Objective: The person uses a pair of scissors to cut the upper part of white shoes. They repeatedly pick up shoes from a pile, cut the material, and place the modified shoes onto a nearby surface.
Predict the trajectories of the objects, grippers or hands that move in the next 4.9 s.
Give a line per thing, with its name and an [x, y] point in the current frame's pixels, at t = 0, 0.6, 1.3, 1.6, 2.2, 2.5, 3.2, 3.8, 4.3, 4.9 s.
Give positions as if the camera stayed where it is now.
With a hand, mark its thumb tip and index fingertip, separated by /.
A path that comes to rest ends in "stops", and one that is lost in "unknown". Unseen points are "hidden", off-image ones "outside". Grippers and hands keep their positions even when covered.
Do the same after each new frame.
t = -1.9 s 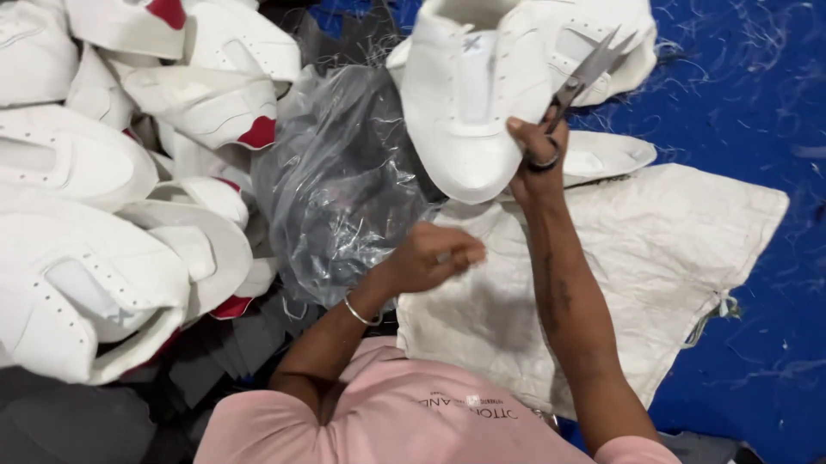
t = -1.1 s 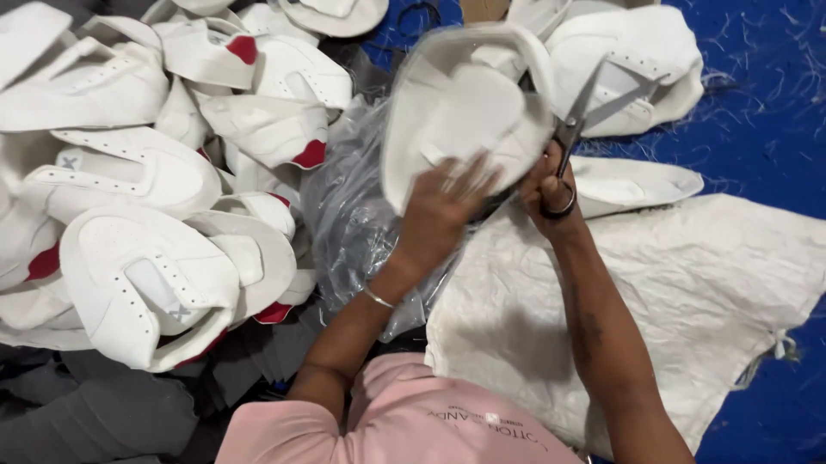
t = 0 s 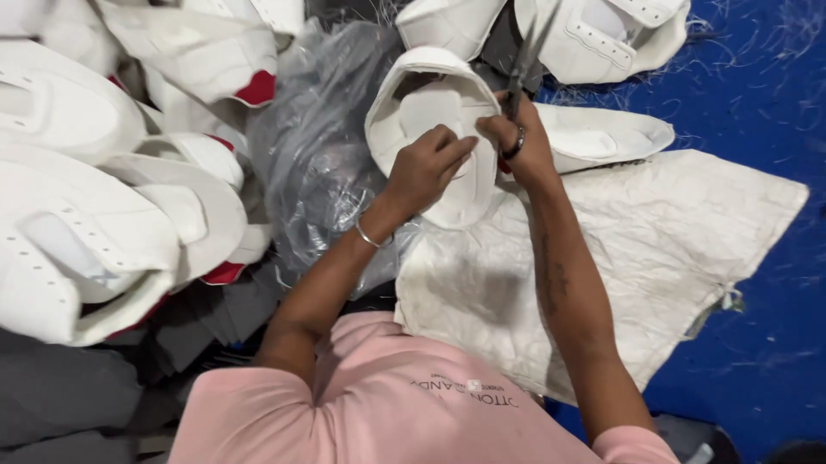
metal scissors with black handles: [519, 77] [563, 96] [501, 240] [499, 244] [479, 242] [495, 238] [619, 122] [576, 10] [581, 14] [585, 18]
white shoe upper with red heel: [434, 131] [442, 164] [458, 152] [452, 151] [446, 151] [448, 150] [491, 175] [456, 64] [471, 55] [460, 58]
left hand: [468, 157]/[474, 139] [464, 167]/[461, 168] [466, 150]/[465, 153] [455, 189]/[459, 181] [441, 156]/[440, 153] [414, 140]/[380, 104] [415, 283]/[417, 252] [387, 180]/[395, 165] [389, 88]/[361, 47] [353, 29]/[382, 51]
right hand: [487, 118]/[488, 108] [530, 127]/[539, 120] [510, 250]/[493, 259] [525, 252]/[493, 267] [494, 254]/[477, 266] [496, 264]/[485, 262] [557, 164]/[557, 133] [526, 69]/[512, 24] [519, 81]/[507, 42] [544, 75]/[528, 14]

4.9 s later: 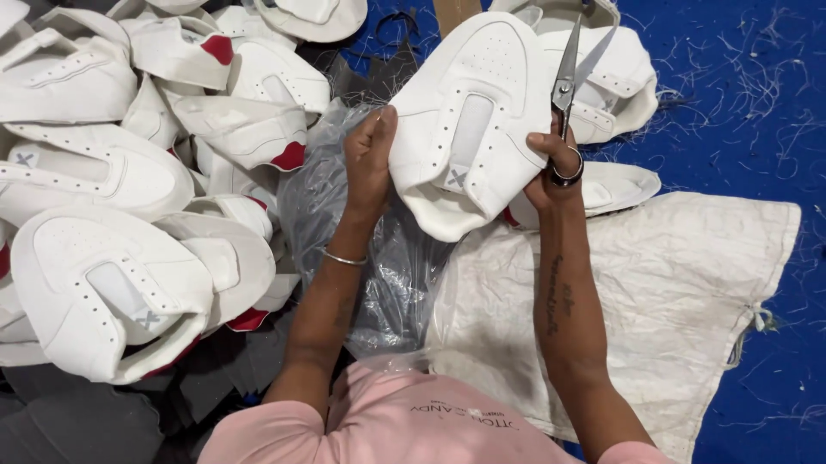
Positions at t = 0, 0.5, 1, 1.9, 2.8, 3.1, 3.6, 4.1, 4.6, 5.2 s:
metal scissors with black handles: [563, 95] [574, 93] [595, 121] [541, 117] [470, 157] [440, 171] [460, 163] [478, 133] [473, 141] [524, 133]
white shoe upper with red heel: [470, 126] [459, 133] [449, 77] outside outside outside outside outside hidden hidden
white shoe upper with red heel: [474, 125] [474, 125] [474, 125] [446, 136] [388, 89] [405, 85] [412, 110] [431, 120] [333, 70] [446, 188]
white shoe upper with red heel: [604, 82] [604, 82] [604, 82] [604, 82] [604, 82] [604, 82] [604, 82] [604, 82] [521, 106] [471, 108]
left hand: [387, 113]/[408, 128] [371, 110]/[393, 126] [354, 111]/[329, 71] [462, 150]/[425, 152] [359, 76]/[359, 76] [369, 111]/[369, 104] [389, 126]/[385, 124] [397, 153]/[393, 157] [241, 116]/[263, 97] [374, 139]/[362, 130]
right hand: [536, 137]/[519, 96] [540, 132]/[535, 102] [579, 119]/[571, 111] [509, 131]/[516, 117] [494, 159]/[444, 178] [462, 157]/[423, 162] [470, 159]/[441, 166] [453, 156]/[458, 149] [481, 157]/[452, 152] [497, 142]/[492, 117]

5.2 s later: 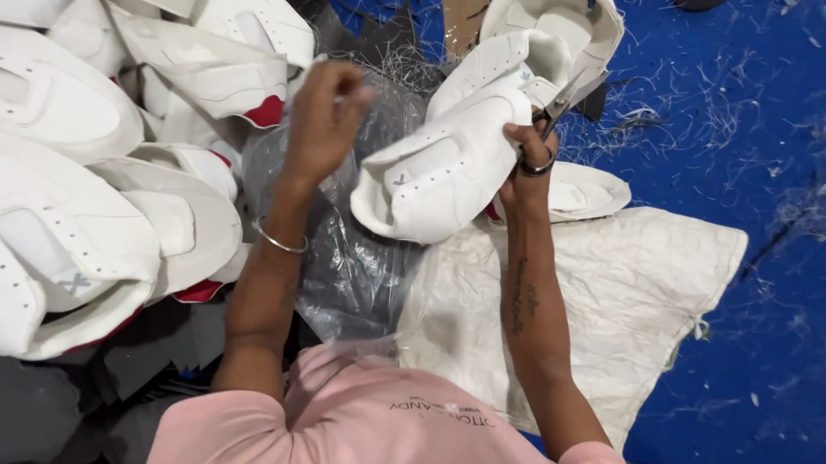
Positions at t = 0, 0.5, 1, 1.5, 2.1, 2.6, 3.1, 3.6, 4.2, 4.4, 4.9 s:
metal scissors with black handles: [542, 124] [551, 184] [520, 264] [479, 285] [486, 297] [473, 282] [474, 284] [469, 298] [468, 297] [470, 285] [469, 283]
white shoe upper with red heel: [441, 168] [434, 199] [424, 206] [422, 197] [434, 202] [437, 203] [437, 203] [438, 203] [435, 199] stops
left hand: [380, 100]/[365, 87] [484, 209]/[490, 169] [484, 218]/[480, 214] [481, 210]/[478, 206] [453, 217]/[471, 200] [463, 204]/[461, 206] [464, 212]/[459, 208] [445, 220]/[447, 216] [449, 219]/[442, 212] [449, 223]/[445, 215] [429, 247]/[454, 200]
right hand: [513, 129]/[510, 100] [502, 207]/[513, 180] [494, 276]/[494, 273] [475, 299]/[459, 295] [489, 322]/[463, 312] [490, 304]/[456, 299] [480, 309]/[456, 299] [482, 322]/[451, 319] [490, 318]/[448, 321] [492, 308]/[452, 310] [488, 306]/[456, 309]

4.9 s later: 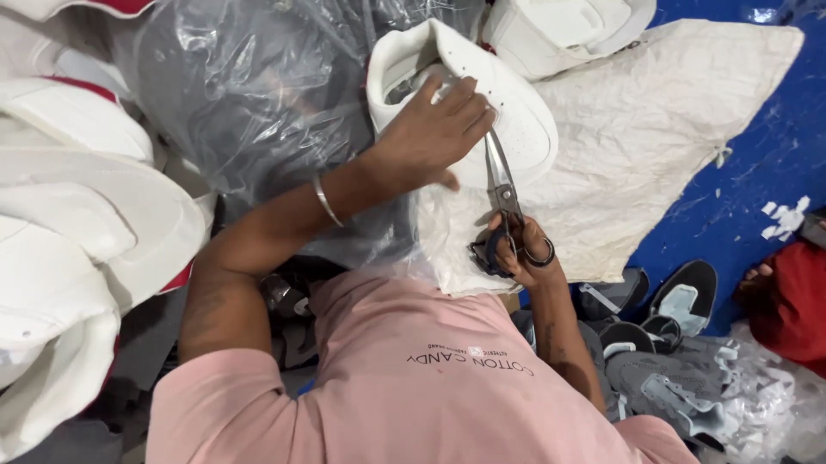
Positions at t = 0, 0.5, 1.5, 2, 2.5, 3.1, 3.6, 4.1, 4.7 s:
metal scissors with black handles: [505, 197] [501, 197] [489, 224] [486, 218] [487, 215] [482, 214] [483, 221] [486, 224] [646, 48]
white shoe upper with red heel: [462, 106] [461, 107] [444, 103] [446, 106] [442, 106] [438, 106] [442, 106] [460, 108] [509, 100]
left hand: [463, 174]/[492, 108] [441, 177]/[443, 173] [441, 168]/[429, 170] [447, 173]/[435, 164] [443, 169]/[429, 170] [452, 171]/[454, 150] [452, 165]/[450, 152] [480, 71]/[484, 64] [515, 55]/[524, 26]
right hand: [534, 222]/[492, 227] [527, 227]/[485, 226] [510, 261]/[478, 253] [506, 249]/[472, 241] [506, 245]/[472, 239] [497, 246]/[470, 238] [496, 256]/[469, 242] [494, 263]/[472, 242] [566, 100]/[589, 54]

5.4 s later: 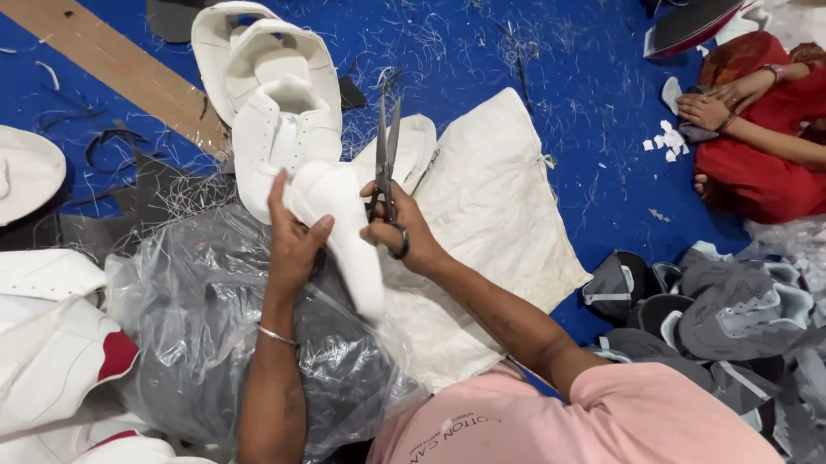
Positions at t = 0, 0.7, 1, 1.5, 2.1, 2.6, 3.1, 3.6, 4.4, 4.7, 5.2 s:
metal scissors with black handles: [383, 178] [399, 237] [385, 249] [396, 222] [368, 196] [373, 210] [379, 214] [362, 227] [339, 202] [345, 166] [281, 202]
white shoe upper with red heel: [338, 232] [249, 217] [257, 206] [247, 217] [300, 242] [305, 255] [301, 252] [265, 235] [217, 239] [215, 285] [240, 266]
left hand: [330, 214]/[286, 171] [251, 233]/[209, 195] [251, 225]/[204, 188] [253, 231]/[210, 197] [266, 241]/[251, 205] [328, 252]/[283, 212] [233, 227]/[214, 225] [252, 254]/[237, 229] [217, 257]/[216, 235] [113, 272]/[159, 255] [133, 247]/[183, 238]
right hand: [367, 228]/[365, 195] [392, 269]/[403, 237] [385, 278]/[396, 250] [399, 248]/[407, 225] [361, 239]/[358, 217] [366, 245]/[364, 226] [370, 238]/[366, 225] [353, 277]/[354, 249] [328, 235]/[338, 212] [328, 201]/[335, 195] [287, 237]/[275, 226]

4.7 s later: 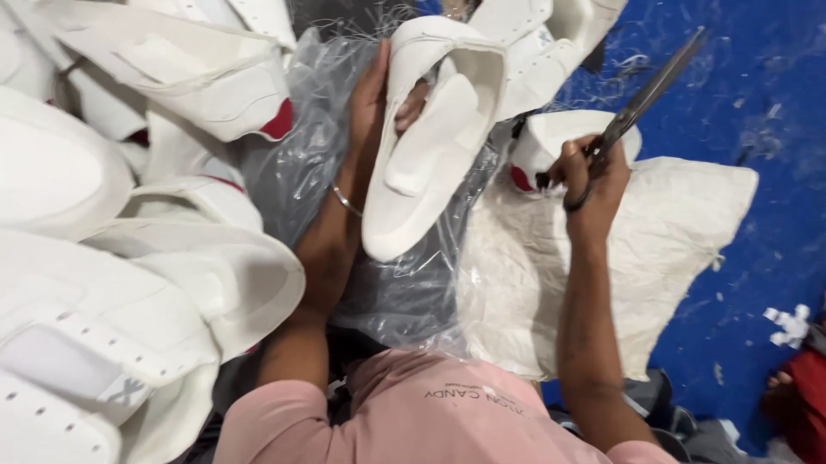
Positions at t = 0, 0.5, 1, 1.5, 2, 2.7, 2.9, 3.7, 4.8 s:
metal scissors with black handles: [612, 133] [518, 108] [528, 100] [560, 80] [570, 86] [573, 95] [593, 104] [541, 122] [545, 95]
white shoe upper with red heel: [430, 131] [441, 129] [434, 110] hidden hidden hidden hidden hidden hidden
white shoe upper with red heel: [532, 49] [532, 49] [532, 49] [532, 49] [545, 46] [422, 25] [496, 90] [469, 69] [480, 76]
left hand: [379, 46]/[419, 66] [395, 36]/[426, 64] [406, 83]/[399, 67] outside [525, 87]/[521, 41] [413, 66]/[405, 24] [433, 120]/[430, 95] [415, 103]/[426, 87] [490, 127]/[492, 103]
right hand: [563, 146]/[571, 147] [494, 140]/[491, 121] [509, 108]/[506, 100] [529, 108]/[527, 96] [538, 109]/[539, 98] [563, 93]/[535, 100] [586, 97]/[543, 100] [528, 111]/[534, 94] [515, 117]/[512, 94]

